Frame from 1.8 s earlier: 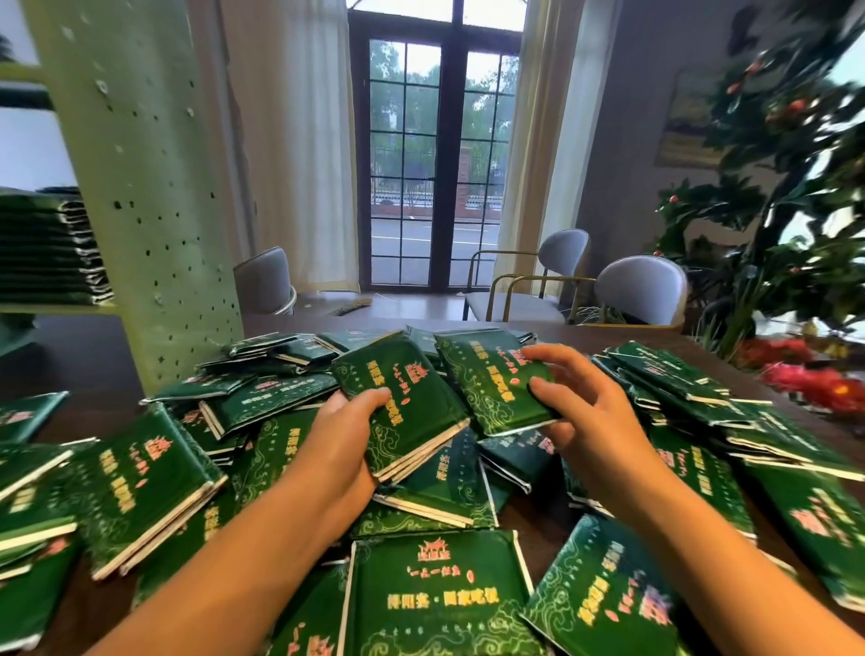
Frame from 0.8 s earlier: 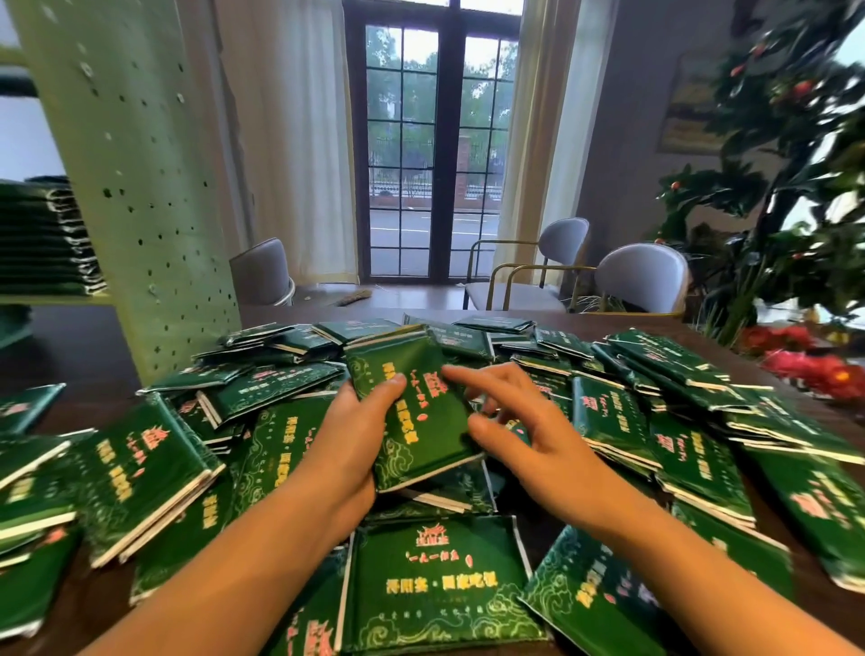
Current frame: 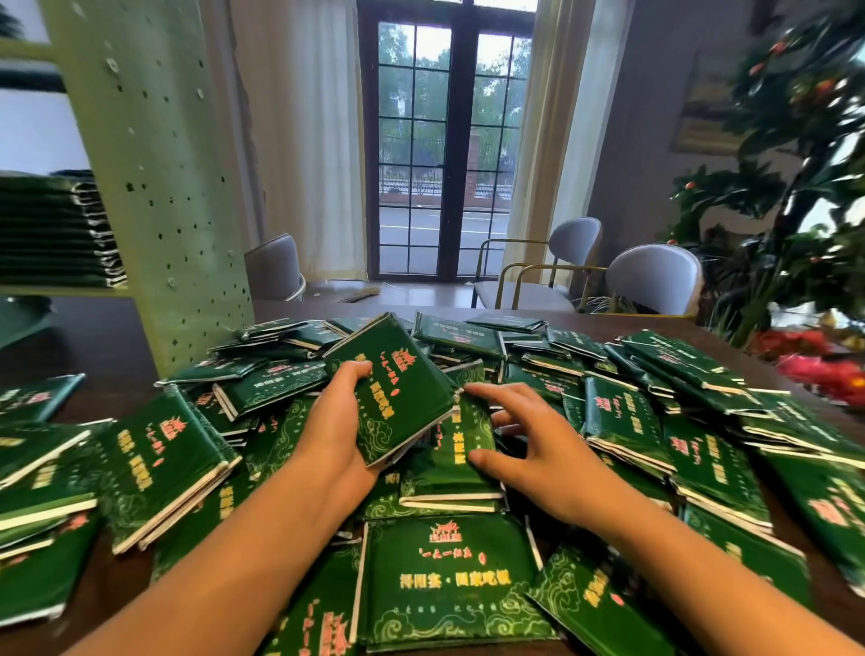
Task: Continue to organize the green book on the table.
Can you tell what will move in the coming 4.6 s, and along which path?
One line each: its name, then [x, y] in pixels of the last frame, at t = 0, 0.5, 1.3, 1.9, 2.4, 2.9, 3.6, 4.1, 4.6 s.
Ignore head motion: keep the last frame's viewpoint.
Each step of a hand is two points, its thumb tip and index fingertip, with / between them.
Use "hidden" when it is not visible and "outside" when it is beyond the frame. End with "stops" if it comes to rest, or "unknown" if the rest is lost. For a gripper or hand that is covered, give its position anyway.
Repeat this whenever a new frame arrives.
stack of green booklets: [392, 385] [422, 406] [422, 407] [444, 412] [443, 417] [444, 420] [432, 425] [441, 431] [450, 423]
green booklet: [453, 453] [505, 371] [440, 393] hidden hidden hidden hidden hidden hidden
small bunch of green booklets: [627, 423] [627, 423] [627, 423] [616, 430] [598, 421] [593, 390] [527, 406] [498, 399] [478, 425]
left hand: [379, 360]/[401, 369] [417, 379]/[409, 367] [437, 344]/[405, 357] [424, 372]/[453, 383] [426, 372]/[449, 391] [424, 374]/[446, 383] [441, 383]/[426, 363] [439, 364]/[393, 343] [462, 401]/[446, 373]
right hand: [464, 449]/[458, 376] [534, 373]/[551, 308] [456, 444]/[440, 370] [595, 395]/[614, 374] [564, 426]/[614, 361] [573, 393]/[577, 354] [512, 416]/[518, 336] [462, 434]/[467, 339] [520, 397]/[496, 335]

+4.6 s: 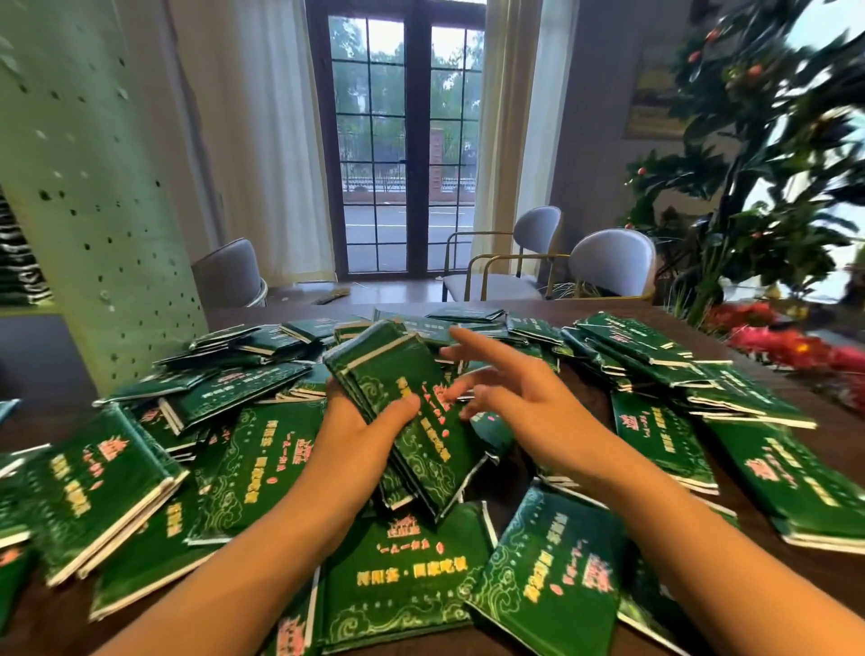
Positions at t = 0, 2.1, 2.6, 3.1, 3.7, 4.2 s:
stack of green booklets: [406, 417] [436, 438] [420, 425] [402, 412] [431, 430] [420, 436]
green booklet: hidden hidden [499, 423] [519, 370] [444, 418] hidden
left hand: [415, 395]/[399, 367] [428, 402]/[452, 421] unknown
right hand: [472, 385]/[445, 326] [477, 357]/[472, 312] [484, 425]/[516, 371] [526, 346]/[545, 309] [445, 378]/[441, 328] [435, 390]/[440, 317]

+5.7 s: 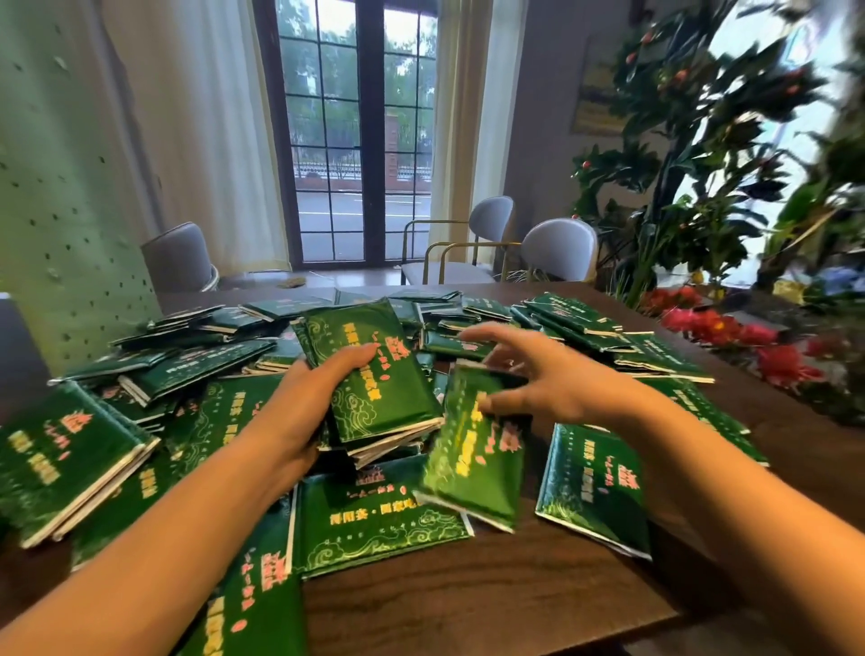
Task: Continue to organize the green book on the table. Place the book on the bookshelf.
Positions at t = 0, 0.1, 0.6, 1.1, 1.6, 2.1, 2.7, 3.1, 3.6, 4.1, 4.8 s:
stack of green booklets: [370, 379] [371, 379] [390, 394] [417, 371] [470, 389] [514, 484] [551, 530] [543, 532] [542, 527] [450, 436] outside
green booklet: [476, 444] [476, 396] [473, 366] [442, 371] hidden hidden hidden hidden hidden hidden hidden
left hand: [380, 356]/[386, 353] [381, 359]/[385, 352] [421, 348]/[380, 331] [406, 310]/[404, 328] [524, 378]/[463, 317] [548, 507]/[498, 383] [634, 554]/[491, 395] [598, 554]/[484, 394] [583, 525]/[496, 423] [464, 382]/[438, 357] outside
right hand: [477, 401]/[454, 329] [476, 359]/[469, 289] [464, 302]/[461, 258] [447, 308]/[467, 260] [528, 291]/[556, 251] [567, 389]/[589, 341] [606, 502]/[573, 366] [595, 450]/[597, 338] [586, 472]/[564, 353] [444, 343]/[444, 282] outside

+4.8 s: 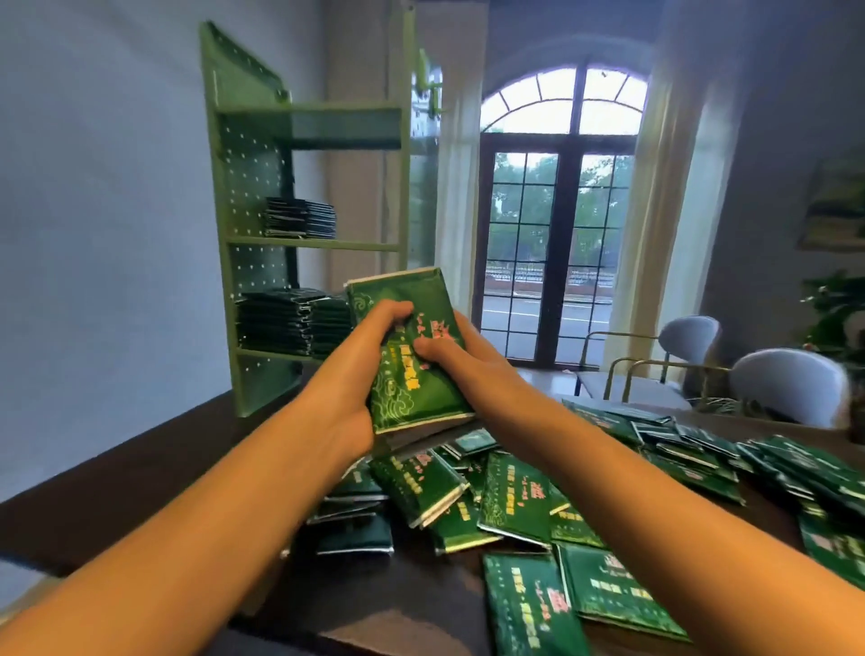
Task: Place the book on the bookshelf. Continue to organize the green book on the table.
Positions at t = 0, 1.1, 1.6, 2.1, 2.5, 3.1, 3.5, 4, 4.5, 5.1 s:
stack of green booklets: [411, 354] [332, 191] [342, 210] [337, 216] [332, 221] [327, 218] [340, 216] [340, 216] [340, 216] hidden
green booklet: [619, 590] [619, 590] [619, 590] [619, 590] [619, 590] [619, 590] [619, 590] [619, 590] [619, 590] [687, 587]
green booklet bundle: [519, 498] [519, 498] [519, 498] [519, 498] [519, 498] [519, 498] [519, 498] [519, 498] [519, 498] [509, 523]
green booklet: [532, 606] [532, 606] [532, 606] [532, 606] [532, 606] [532, 606] [532, 606] [532, 606] [532, 606] [579, 616]
left hand: [424, 313]/[460, 328] [340, 183]/[341, 211] [339, 188]/[343, 221] [293, 240]/[297, 240] [292, 242]/[296, 242] [288, 239]/[294, 239] [294, 247]/[294, 227] [398, 392]/[404, 392] [452, 496]/[427, 446] [532, 532]/[515, 487]
right hand: [410, 337]/[405, 312] [311, 209]/[322, 166] [335, 242]/[337, 187] [326, 237]/[338, 197] [325, 239]/[338, 205] [314, 228]/[333, 180] [304, 252]/[308, 230] [417, 422]/[400, 398] [534, 539]/[520, 488] [587, 582]/[561, 510]

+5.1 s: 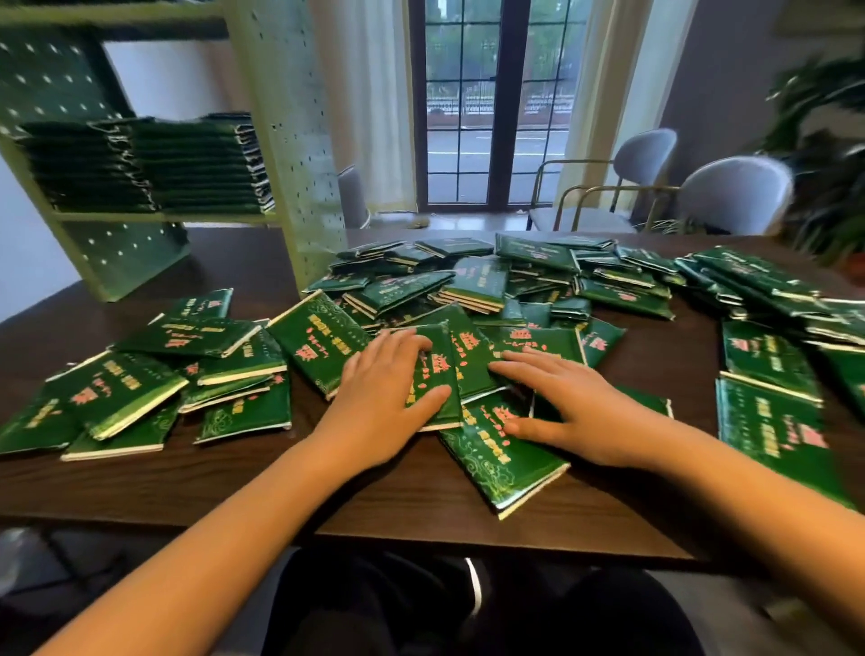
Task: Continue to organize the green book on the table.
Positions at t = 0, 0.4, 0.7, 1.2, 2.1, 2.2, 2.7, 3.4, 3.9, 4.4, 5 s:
green booklet: [608, 417] [635, 400] [656, 403] [649, 303] [557, 311] [567, 299] [561, 290] hidden hidden hidden hidden
green booklet bundle: [430, 376] [511, 380] [523, 356] [519, 314] [467, 284] [465, 276] [497, 306] [461, 274] [455, 272] [439, 269] [450, 272]
green booklet: hidden hidden hidden [547, 353] [547, 353] [547, 353] [547, 353] [536, 345] [575, 329] [535, 408] [575, 346]
green booklet: [500, 453] [527, 439] [527, 439] [527, 439] [527, 439] [527, 439] [527, 439] [527, 439] [527, 439] [527, 439] [568, 410]
left hand: [451, 383]/[434, 339] [533, 394]/[511, 338] [548, 376]/[514, 294] [531, 309]/[498, 265] [461, 260]/[426, 258] [460, 252]/[426, 244] [504, 261]/[484, 257] [458, 259]/[454, 263] [449, 259]/[446, 263] [434, 258]/[429, 261] [446, 258]/[443, 260]
right hand: [505, 426]/[485, 355] [602, 374]/[604, 326] [626, 397]/[616, 335] [652, 276]/[655, 272] [545, 295]/[549, 294] [566, 281]/[566, 276] [561, 275]/[565, 240] [530, 356]/[522, 297] [566, 333]/[546, 325] [512, 416]/[512, 383] [565, 355]/[540, 307]

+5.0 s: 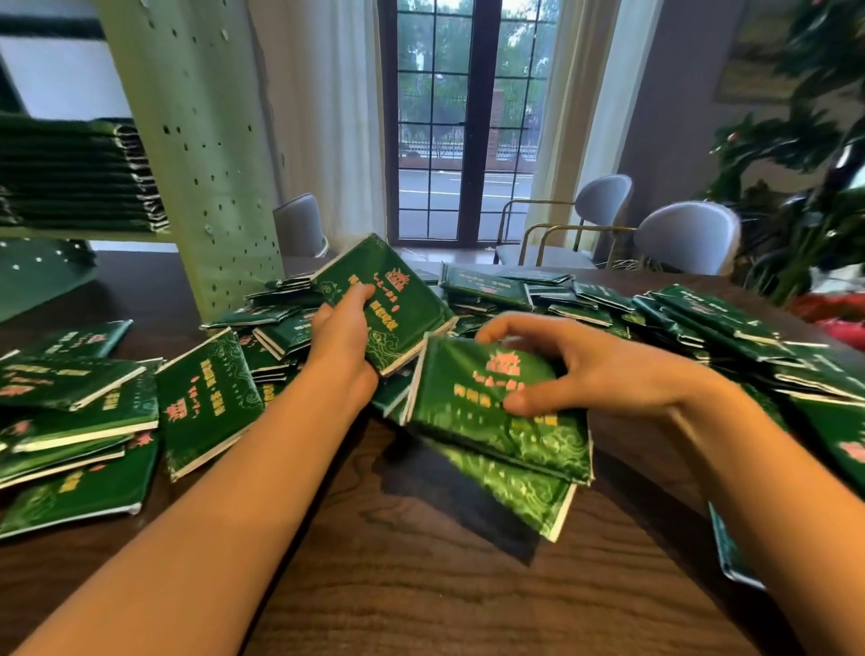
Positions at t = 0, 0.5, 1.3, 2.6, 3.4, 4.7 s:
green booklet bundle: [384, 303] [448, 348] [431, 323] [439, 337] [450, 348] [462, 352]
green booklet: [500, 406] [519, 307] hidden hidden hidden hidden
green booklet: [507, 480] [479, 337] hidden hidden hidden hidden
green booklet: hidden hidden hidden [553, 300] [455, 344] hidden
green booklet: [533, 386] [533, 386] [533, 386] [533, 386] [533, 386] [563, 429]
left hand: [376, 287]/[378, 290] [438, 310]/[459, 302] [427, 287]/[449, 298] [438, 301]/[432, 315] [477, 284]/[450, 307] [466, 305]/[463, 311]
right hand: [502, 409]/[475, 348] [508, 314]/[527, 252] [516, 337]/[510, 312] [565, 289]/[559, 250] [461, 345]/[455, 295] [548, 425]/[525, 329]

